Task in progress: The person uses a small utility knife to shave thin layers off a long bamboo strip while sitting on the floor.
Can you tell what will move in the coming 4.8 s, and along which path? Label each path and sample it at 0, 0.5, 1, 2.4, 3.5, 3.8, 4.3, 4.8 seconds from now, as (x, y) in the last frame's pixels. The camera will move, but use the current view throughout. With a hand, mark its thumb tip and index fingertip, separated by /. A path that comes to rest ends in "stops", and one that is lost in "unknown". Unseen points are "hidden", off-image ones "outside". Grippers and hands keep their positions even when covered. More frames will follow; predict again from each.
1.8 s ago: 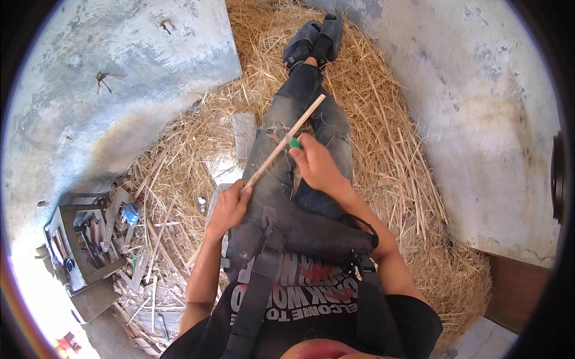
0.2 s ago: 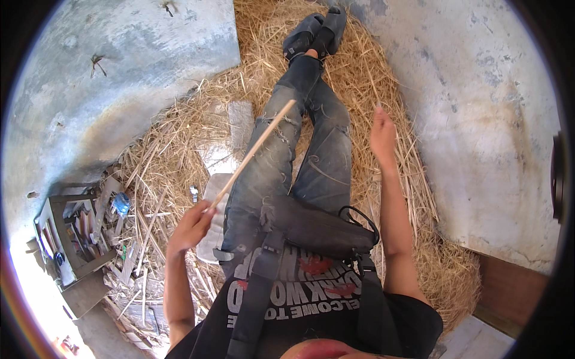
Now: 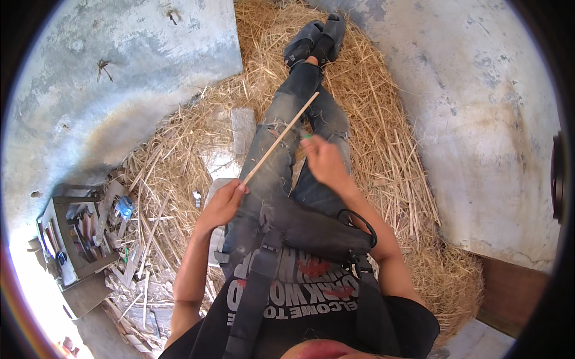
long bamboo strip: (265, 157) (262, 166) (237, 181) (248, 178) (268, 154) (270, 120) (278, 78) (295, 104)
green utility knife: (306, 136) (269, 169) (332, 113) (309, 133) (287, 166) (314, 150) (308, 142) (332, 104)
left hand: (243, 185)/(245, 193) (249, 181)/(248, 188) (206, 221)/(209, 231) (218, 208)/(212, 210) (256, 168)/(249, 172) (245, 160)/(242, 165) (236, 156)/(237, 157) (252, 168)/(252, 160)
right hand: (305, 141)/(309, 147) (266, 172)/(280, 174) (329, 115)/(331, 128) (310, 132)/(309, 139) (287, 154)/(285, 174) (299, 153)/(302, 153) (297, 142)/(301, 144) (339, 104)/(330, 123)

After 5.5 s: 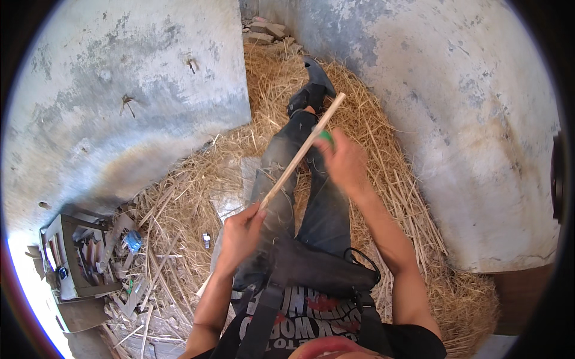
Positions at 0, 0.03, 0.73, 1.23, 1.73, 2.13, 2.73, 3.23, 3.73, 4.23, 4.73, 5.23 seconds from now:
long bamboo strip: (280, 183) (281, 185) (267, 199) (261, 218) (262, 218) (262, 218) (265, 214) (273, 198) (284, 186) (258, 184) (261, 211) (269, 208)
green utility knife: (325, 136) (337, 129) (379, 131) (311, 194) (314, 185) (308, 191) (291, 203) (306, 205) (304, 187) (340, 179) (348, 187) (295, 197)
left hand: (263, 212)/(262, 204) (262, 215)/(260, 207) (241, 230)/(244, 228) (241, 235)/(241, 240) (240, 234)/(240, 236) (244, 234)/(242, 237) (257, 221)/(252, 228) (265, 210)/(260, 215) (276, 197)/(272, 195) (243, 203)/(243, 210) (253, 221)/(245, 228) (266, 214)/(255, 222)
right hand: (316, 143)/(332, 147) (326, 131)/(341, 137) (373, 118)/(376, 127) (308, 195)/(307, 197) (309, 182)/(311, 195) (302, 188)/(308, 204) (284, 202)/(292, 217) (301, 188)/(299, 209) (291, 188)/(292, 187) (324, 176)/(323, 179) (345, 169)/(343, 181) (288, 193)/(294, 204)

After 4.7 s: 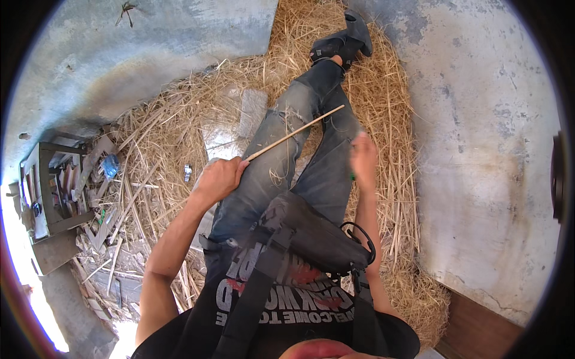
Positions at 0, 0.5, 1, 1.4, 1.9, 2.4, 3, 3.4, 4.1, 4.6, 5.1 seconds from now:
long bamboo strip: (256, 154) (267, 153) (267, 152) (258, 156) (263, 154) (258, 145) (259, 156) (265, 155) (278, 152) (260, 154) (258, 158)
green utility knife: (357, 154) (297, 148) (295, 168) (304, 150) (305, 145) (282, 173) (307, 136) (285, 151) (293, 151) (321, 145) (295, 145)
left hand: (245, 164)/(234, 170) (261, 159)/(246, 165) (264, 156)/(251, 163) (253, 163)/(243, 164) (259, 162)/(248, 165) (258, 148)/(249, 152) (258, 160)/(247, 167) (264, 158)/(253, 166) (271, 161)/(265, 156) (254, 162)/(252, 157) (252, 166)/(248, 164)
right hand: (360, 135)/(352, 145) (292, 141)/(294, 154) (284, 147)/(290, 168) (291, 146)/(290, 157) (286, 143)/(295, 147) (266, 178)/(267, 177) (307, 132)/(306, 148) (282, 147)/(287, 164) (274, 154)/(275, 156) (315, 136)/(311, 147) (292, 140)/(294, 158)

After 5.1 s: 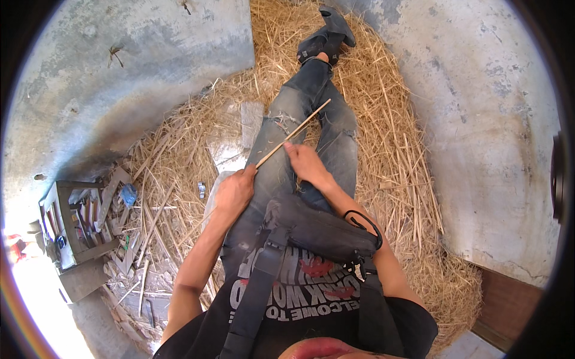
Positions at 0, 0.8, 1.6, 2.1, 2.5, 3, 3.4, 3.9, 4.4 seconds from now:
green utility knife: (292, 147) (284, 149) (304, 135) (293, 146) (284, 160) (292, 144) (283, 162) (290, 140) (281, 164)
left hand: (254, 174)/(250, 173) (260, 165)/(256, 166) (243, 184)/(243, 175) (241, 190)/(242, 185) (254, 172)/(253, 171) (249, 182)/(247, 176) (254, 171)/(254, 171) (250, 174)/(253, 177) (250, 171)/(256, 179)
right hand: (287, 143)/(294, 159) (281, 145)/(289, 159) (303, 130)/(304, 144) (286, 145)/(295, 161) (282, 156)/(290, 173) (288, 141)/(294, 158) (279, 156)/(287, 171) (288, 136)/(291, 150) (280, 155)/(292, 175)

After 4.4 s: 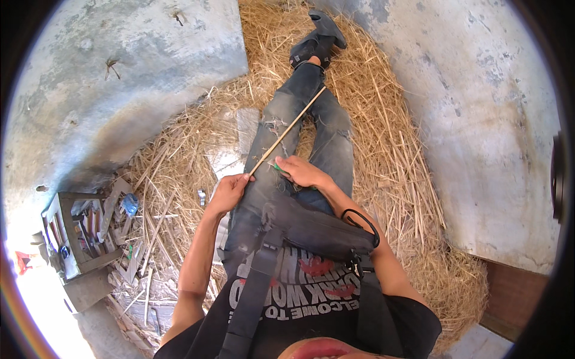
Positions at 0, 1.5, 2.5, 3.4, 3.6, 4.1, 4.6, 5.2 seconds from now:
long bamboo strip: (259, 164) (252, 170) (256, 165) (262, 158) (257, 152) (256, 161) stops
green utility knife: (278, 167) (309, 133) (271, 158) (283, 152) (280, 182) (286, 154) (294, 139) (276, 157)
left hand: (248, 176)/(254, 183) (231, 195)/(236, 191) (245, 177)/(243, 182) (249, 172)/(246, 178) (243, 169)/(242, 177) (238, 179)/(240, 195) (236, 186)/(232, 194) (231, 192)/(232, 202)
right hand: (276, 158)/(289, 177) (308, 129)/(309, 143) (270, 155)/(281, 171) (270, 163)/(275, 164) (273, 194)/(276, 193) (280, 156)/(291, 161) (282, 142)/(291, 149) (271, 156)/(281, 161)

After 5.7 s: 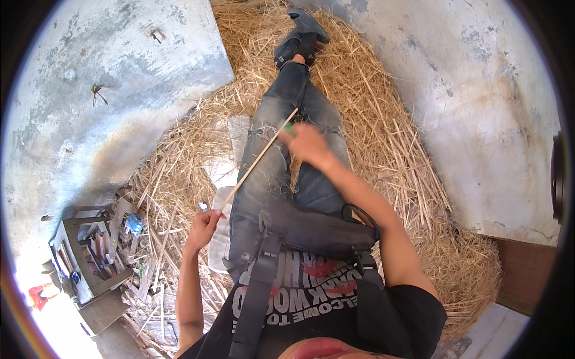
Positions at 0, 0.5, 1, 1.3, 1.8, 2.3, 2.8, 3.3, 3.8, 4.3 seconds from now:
long bamboo strip: (251, 169) (249, 168) (249, 170) (250, 166) (249, 166) (246, 171) (246, 171) (248, 170) (257, 159) (255, 163)
green utility knife: (289, 130) (290, 133) (329, 105) (280, 141) (286, 133) (320, 114) (296, 122) (288, 133) (275, 146) (272, 150)
left hand: (219, 211)/(224, 220) (217, 208)/(219, 213) (214, 211)/(215, 214) (216, 208)/(218, 213) (212, 209)/(218, 222) (208, 212)/(212, 223) (208, 213)/(211, 221) (216, 209)/(217, 217) (240, 180)/(237, 190) (239, 184)/(235, 191)
right hand: (280, 133)/(290, 137) (283, 132)/(292, 143) (318, 101)/(322, 113) (274, 144)/(285, 147) (279, 134)/(290, 140) (317, 112)/(319, 122) (300, 120)/(298, 127) (286, 129)/(284, 133) (277, 143)/(278, 150) (273, 149)/(276, 156)

